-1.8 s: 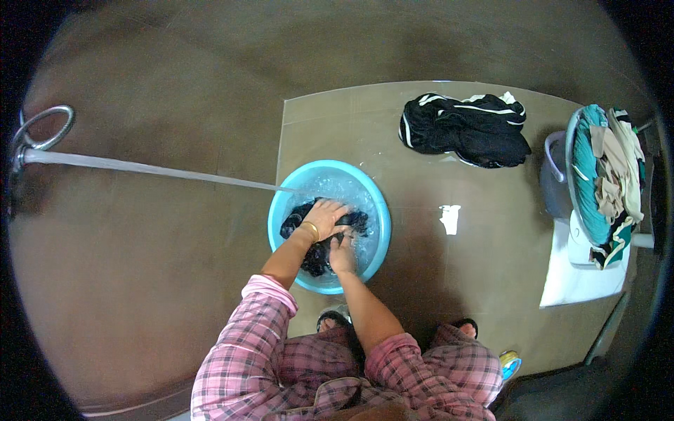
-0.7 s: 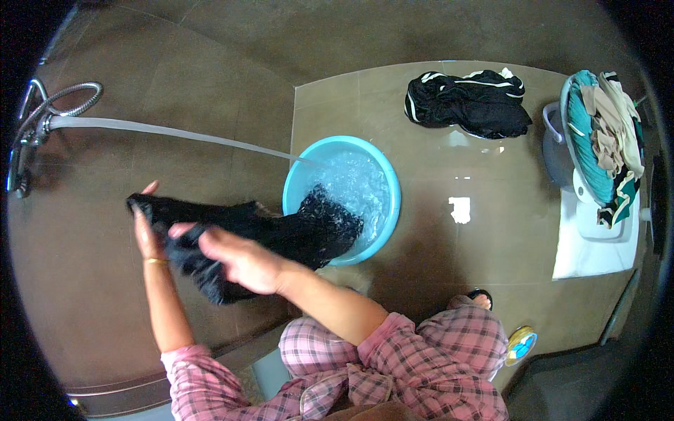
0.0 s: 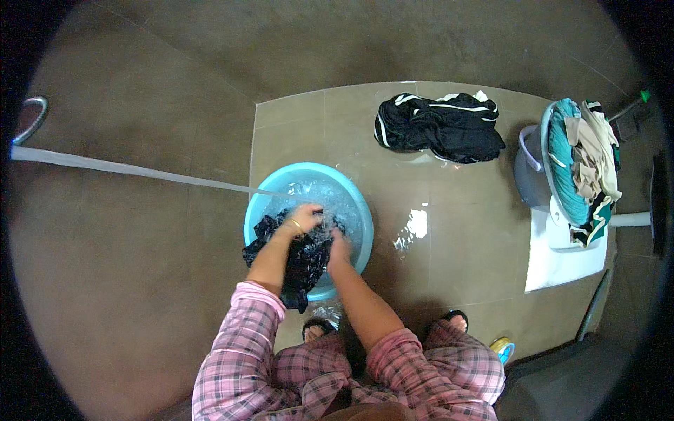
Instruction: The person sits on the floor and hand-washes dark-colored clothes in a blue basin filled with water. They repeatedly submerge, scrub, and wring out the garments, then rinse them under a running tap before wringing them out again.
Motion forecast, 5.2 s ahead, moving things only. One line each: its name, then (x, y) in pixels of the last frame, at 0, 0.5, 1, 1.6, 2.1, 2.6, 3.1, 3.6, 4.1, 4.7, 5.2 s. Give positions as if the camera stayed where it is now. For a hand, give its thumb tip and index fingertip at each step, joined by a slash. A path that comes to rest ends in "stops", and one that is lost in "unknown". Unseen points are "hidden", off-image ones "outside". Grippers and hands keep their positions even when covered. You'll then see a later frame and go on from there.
plain black garment: (301, 256) (297, 255) (274, 252) (305, 252) (297, 253) (296, 243) (303, 252) (285, 242) (302, 253) (290, 239) (303, 244)
left hand: (312, 210)/(311, 202) (285, 220)/(281, 207) (332, 224)/(321, 231) (304, 225)/(301, 211) (280, 210)/(278, 202) (259, 197)/(264, 189) (310, 203)/(305, 201) (350, 244)/(346, 242) (310, 210)/(301, 196) (353, 232)/(343, 234) (315, 207)/(309, 194)
right hand: (333, 227)/(333, 226) (329, 227)/(320, 226) (330, 211)/(314, 217) (332, 226)/(343, 225) (324, 224)/(325, 217) (327, 223)/(329, 197) (332, 231)/(335, 221) (331, 210)/(314, 208) (318, 211)/(335, 206) (343, 211)/(332, 205) (324, 215)/(342, 207)

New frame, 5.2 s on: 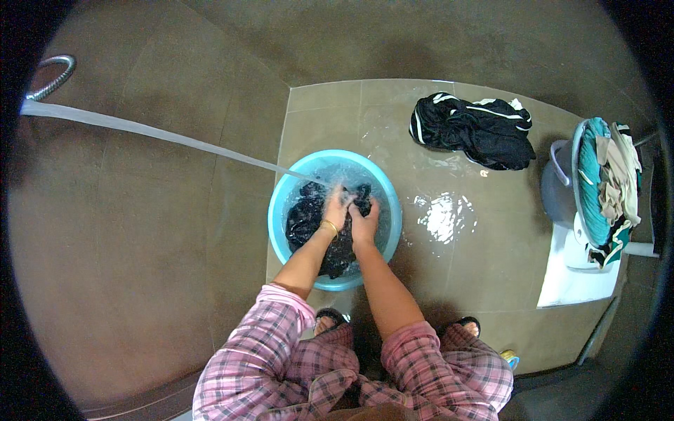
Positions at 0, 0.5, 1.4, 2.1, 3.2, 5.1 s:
plain black garment: (329, 234) (323, 223) (325, 238) (316, 220) (325, 234) (354, 194)
left hand: (345, 198)/(340, 185) (389, 244)/(391, 236) (342, 205)/(337, 196) (371, 206)/(367, 206) (323, 216)/(319, 206) (287, 230)/(269, 201)
right hand: (354, 207)/(371, 201) (378, 193)/(359, 190) (359, 206)/(362, 209) (369, 199)/(356, 205) (326, 210)/(333, 203) (361, 176)/(367, 161)

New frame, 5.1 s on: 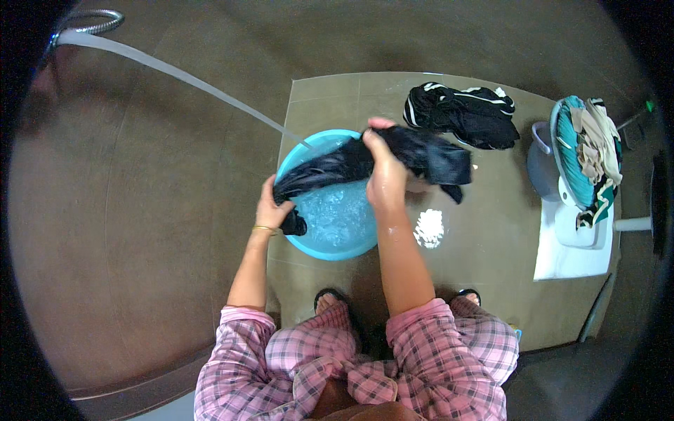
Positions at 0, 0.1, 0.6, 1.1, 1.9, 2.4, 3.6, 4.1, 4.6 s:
plain black garment: (360, 162) (351, 182) (356, 193) (329, 192) (345, 183) (345, 187) (343, 164) (335, 187) (311, 167)
left hand: (293, 203)/(276, 176) (317, 213)/(305, 175) (327, 217)/(332, 197) (314, 233)/(313, 165) (331, 160)/(312, 159) (327, 215)/(334, 194) (298, 194)/(293, 169) (332, 220)/(330, 186) (318, 209)/(307, 178)
right hand: (370, 135)/(375, 123) (348, 163)/(351, 161) (348, 192)/(361, 196) (363, 175)/(336, 177) (342, 174)/(340, 177) (343, 207)/(353, 199) (341, 162)/(353, 145) (344, 211)/(358, 202) (330, 125)/(308, 143)

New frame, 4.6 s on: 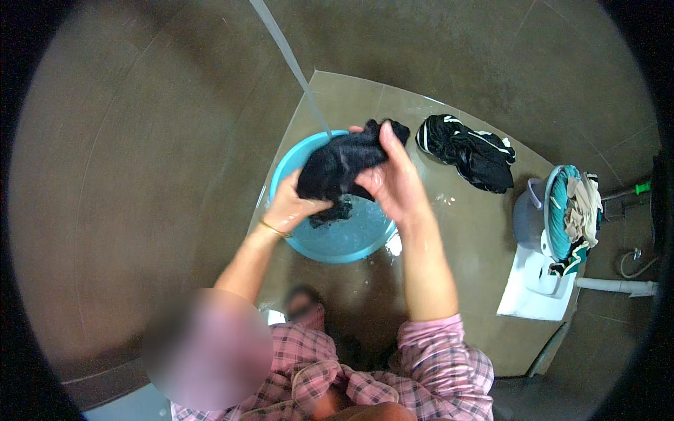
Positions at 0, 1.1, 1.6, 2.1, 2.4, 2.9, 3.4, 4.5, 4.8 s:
plain black garment: (342, 164) (240, 249) (259, 242) (315, 241) (321, 251) (339, 262) (354, 271) (461, 208) (458, 220)
blue plastic basin: (337, 197) (343, 174) (375, 170) (475, 170) (507, 140) (398, 116) (335, 158) (327, 168) (327, 168)
left hand: (331, 208)/(326, 173) (211, 264)/(202, 230) (249, 262)/(240, 222) (310, 268)/(311, 224) (318, 280)/(322, 233) (331, 293)/(335, 242) (351, 299)/(358, 253) (453, 236)/(462, 192) (427, 259)/(461, 231)
right hand: (386, 131)/(353, 140) (394, 162)/(394, 161) (436, 158)/(434, 162) (527, 142)/(525, 150) (506, 126)/(517, 136) (422, 115)/(427, 119) (375, 182)/(369, 186) (491, 203)/(445, 179) (479, 208)/(454, 191)

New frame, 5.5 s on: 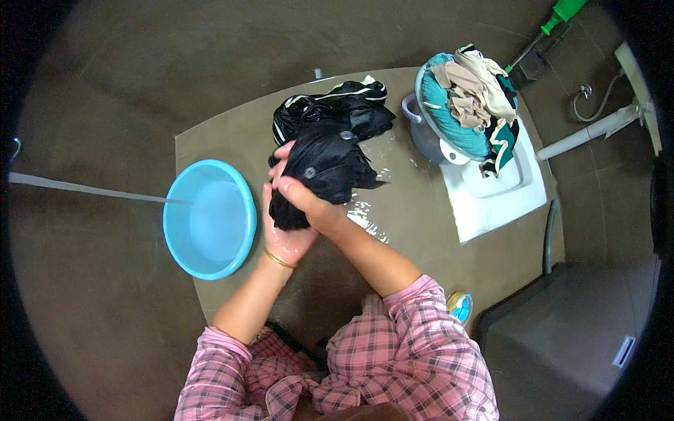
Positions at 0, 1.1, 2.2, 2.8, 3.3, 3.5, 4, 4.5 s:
plain black garment: (321, 171) (298, 263) (306, 227) (303, 199) (319, 222) (317, 227) (304, 250) (319, 256)
left hand: (265, 182)/(294, 165) (349, 315)/(352, 306) (301, 218)/(314, 216) (301, 232)/(325, 211) (340, 231)/(337, 225) (293, 217)/(299, 206) (297, 217)/(320, 200) (327, 216)/(339, 212)
right hand: (282, 185)/(285, 154) (300, 304)/(310, 299) (355, 172)/(344, 192) (299, 152)/(280, 143) (305, 211)/(310, 199) (308, 208)/(313, 200) (349, 156)/(332, 158) (282, 189)/(291, 188)

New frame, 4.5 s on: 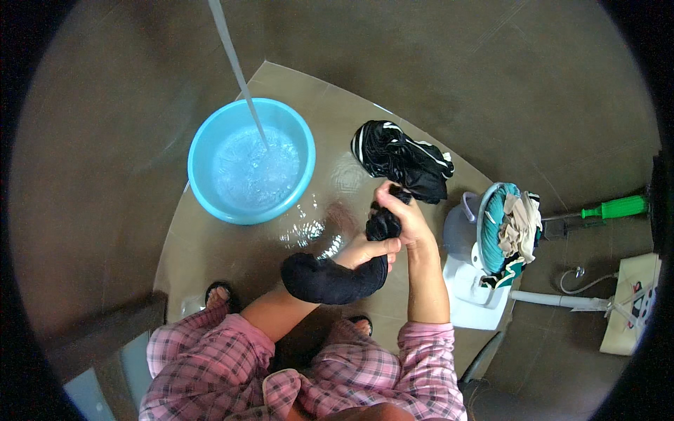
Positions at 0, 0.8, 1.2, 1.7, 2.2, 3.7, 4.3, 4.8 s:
plain black garment: (358, 268) (335, 259) (294, 140) (240, 150) (234, 155) (260, 190) outside (136, 54)
blue plastic basin: (252, 161) (252, 161) (252, 161) (252, 161) (247, 169) (235, 177) stops
left hand: (394, 243)/(396, 245) (372, 253)/(373, 222) (299, 152)/(297, 111) (218, 148)/(222, 139) (204, 142)/(225, 137) (198, 195)/(202, 178) unknown
right hand: (376, 194)/(375, 198) (354, 213)/(356, 198) (322, 137)/(319, 113) (258, 169)/(279, 146) (264, 228)/(271, 213) (270, 203)/(277, 195) unknown

